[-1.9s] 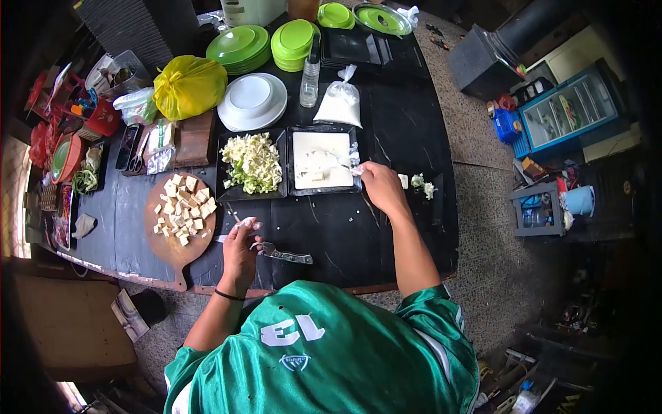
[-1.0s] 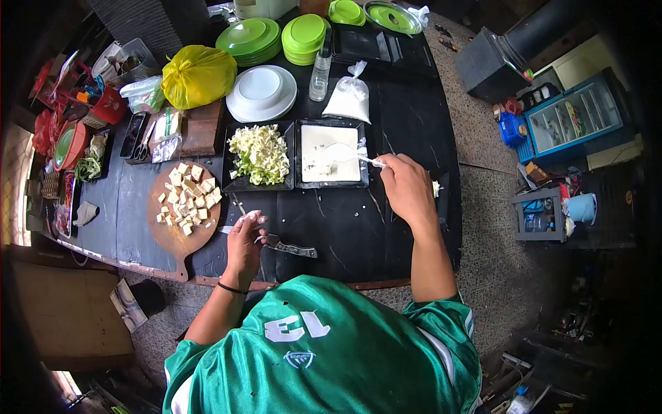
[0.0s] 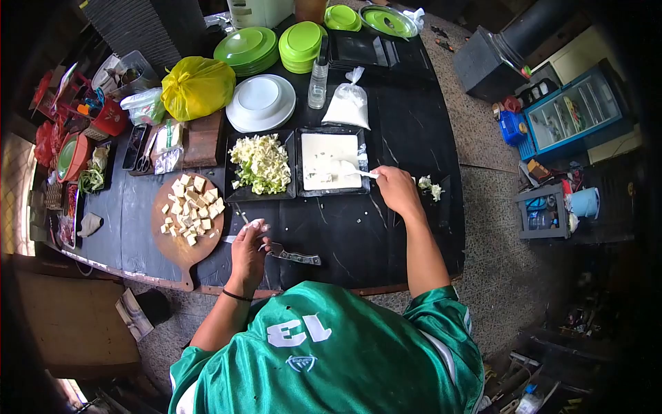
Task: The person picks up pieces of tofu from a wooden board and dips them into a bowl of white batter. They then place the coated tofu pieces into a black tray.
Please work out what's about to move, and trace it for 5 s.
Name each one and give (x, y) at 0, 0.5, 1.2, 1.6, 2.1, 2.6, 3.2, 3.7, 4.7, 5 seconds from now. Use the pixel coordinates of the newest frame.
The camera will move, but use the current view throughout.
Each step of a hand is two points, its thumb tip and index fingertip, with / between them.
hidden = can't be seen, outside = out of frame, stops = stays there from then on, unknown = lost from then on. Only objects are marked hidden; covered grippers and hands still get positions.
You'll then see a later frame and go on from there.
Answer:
metal spoon: (361, 173) (349, 171) (356, 168) (339, 162) (346, 164) (348, 168) (365, 169) (343, 161) (366, 160) (371, 167)
right hand: (381, 174)/(376, 172) (374, 179)/(369, 171) (370, 171)/(368, 169) (354, 161)/(350, 161) (367, 167)/(363, 163) (372, 169)/(366, 164) (380, 167)/(379, 166) (362, 161)/(360, 159) (384, 160)/(382, 157) (387, 164)/(386, 162)

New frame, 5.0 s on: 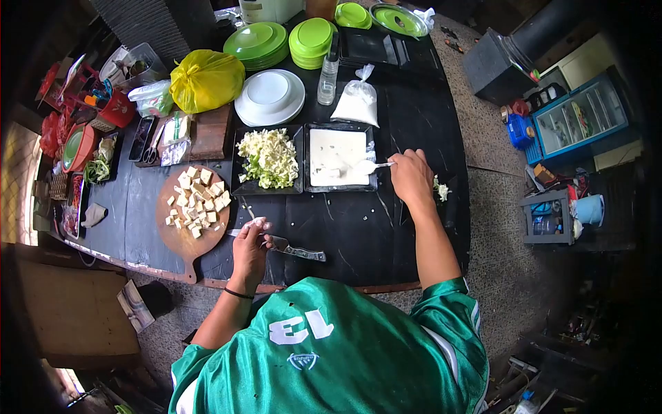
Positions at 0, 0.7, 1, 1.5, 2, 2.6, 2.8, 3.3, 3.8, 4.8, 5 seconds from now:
metal spoon: (380, 165) (363, 134) (350, 141) (340, 159) (351, 152) (362, 152) (361, 154) (360, 156) (370, 148) (333, 159) (341, 152)
right hand: (396, 162)/(395, 160) (378, 137)/(378, 132) (364, 145)/(361, 139) (357, 149)/(352, 153) (372, 144)/(367, 145) (382, 151)/(379, 147) (383, 154)/(378, 148) (380, 158)/(373, 149) (386, 146)/(382, 144) (348, 149)/(342, 152) (358, 141)/(352, 144)

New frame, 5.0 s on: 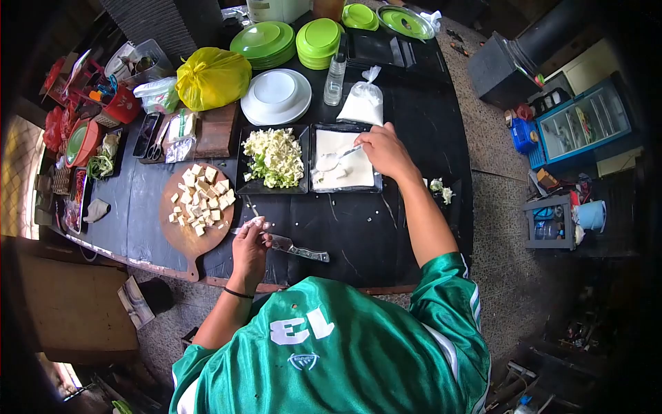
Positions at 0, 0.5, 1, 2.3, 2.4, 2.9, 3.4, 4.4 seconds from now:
metal spoon: (346, 153) (373, 139) (385, 134) (380, 173) (380, 173) (379, 173) (381, 163) (379, 169)
left hand: (257, 222)/(261, 219) (260, 221)/(265, 218) (260, 223)/(264, 219) (317, 198)/(315, 186) (325, 188)/(323, 175) (337, 180)/(334, 168) (343, 177)/(337, 168) (345, 178)/(338, 168)
right hand: (365, 143)/(358, 145) (395, 135)/(388, 131) (416, 137)/(407, 125) (393, 175)/(391, 168) (391, 175)/(389, 169) (389, 176)/(389, 172) (392, 171)/(394, 162) (362, 174)/(363, 190)

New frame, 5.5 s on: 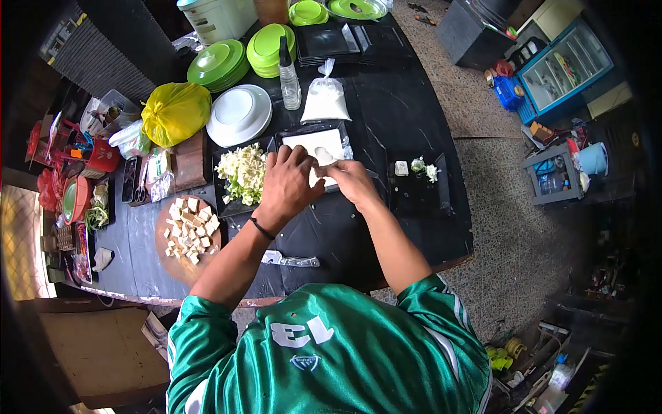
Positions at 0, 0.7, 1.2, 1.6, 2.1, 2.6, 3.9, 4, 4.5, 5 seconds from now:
batter-coated tofu piece: (317, 173) (325, 159) (408, 180) (401, 185) stops
left hand: (317, 179)/(311, 164) (301, 193)/(293, 178) (300, 195)/(292, 182) (298, 193)/(290, 179) (298, 192)/(289, 179) (300, 192)/(291, 180) (233, 247)/(226, 237) (213, 256)/(206, 249) (183, 278)/(176, 271) (170, 276)/(164, 270)
right hand: (321, 169)/(321, 173) (322, 162)/(336, 163) (405, 180)/(408, 183) (399, 186)/(406, 188) (405, 181)/(415, 182) (410, 180)/(413, 183) (298, 200)/(303, 186) (270, 219)/(272, 208) (207, 240)/(203, 221) (206, 238)/(199, 222)

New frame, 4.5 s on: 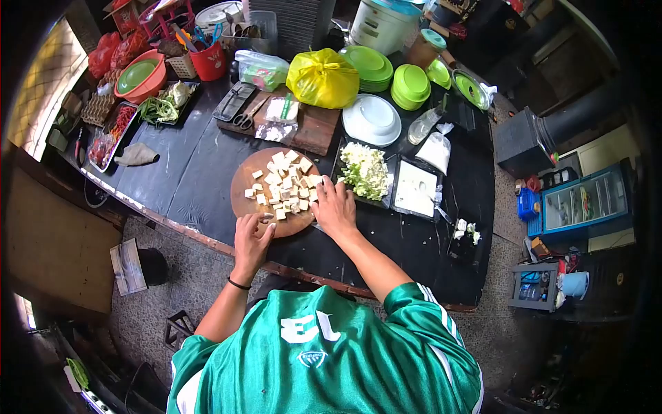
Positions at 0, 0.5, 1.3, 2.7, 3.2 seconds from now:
plain tofu cube: (313, 195) (313, 195) (315, 185) (310, 201) (320, 207)
left hand: (273, 226)/(266, 216) (259, 218)/(253, 208) (274, 205)/(294, 208) (289, 196)/(313, 203) (302, 202)/(325, 210)
right hand: (314, 204)/(319, 185) (312, 202)/(316, 184) (318, 188)/(319, 181) (310, 228)/(311, 204) (317, 238)/(319, 214)

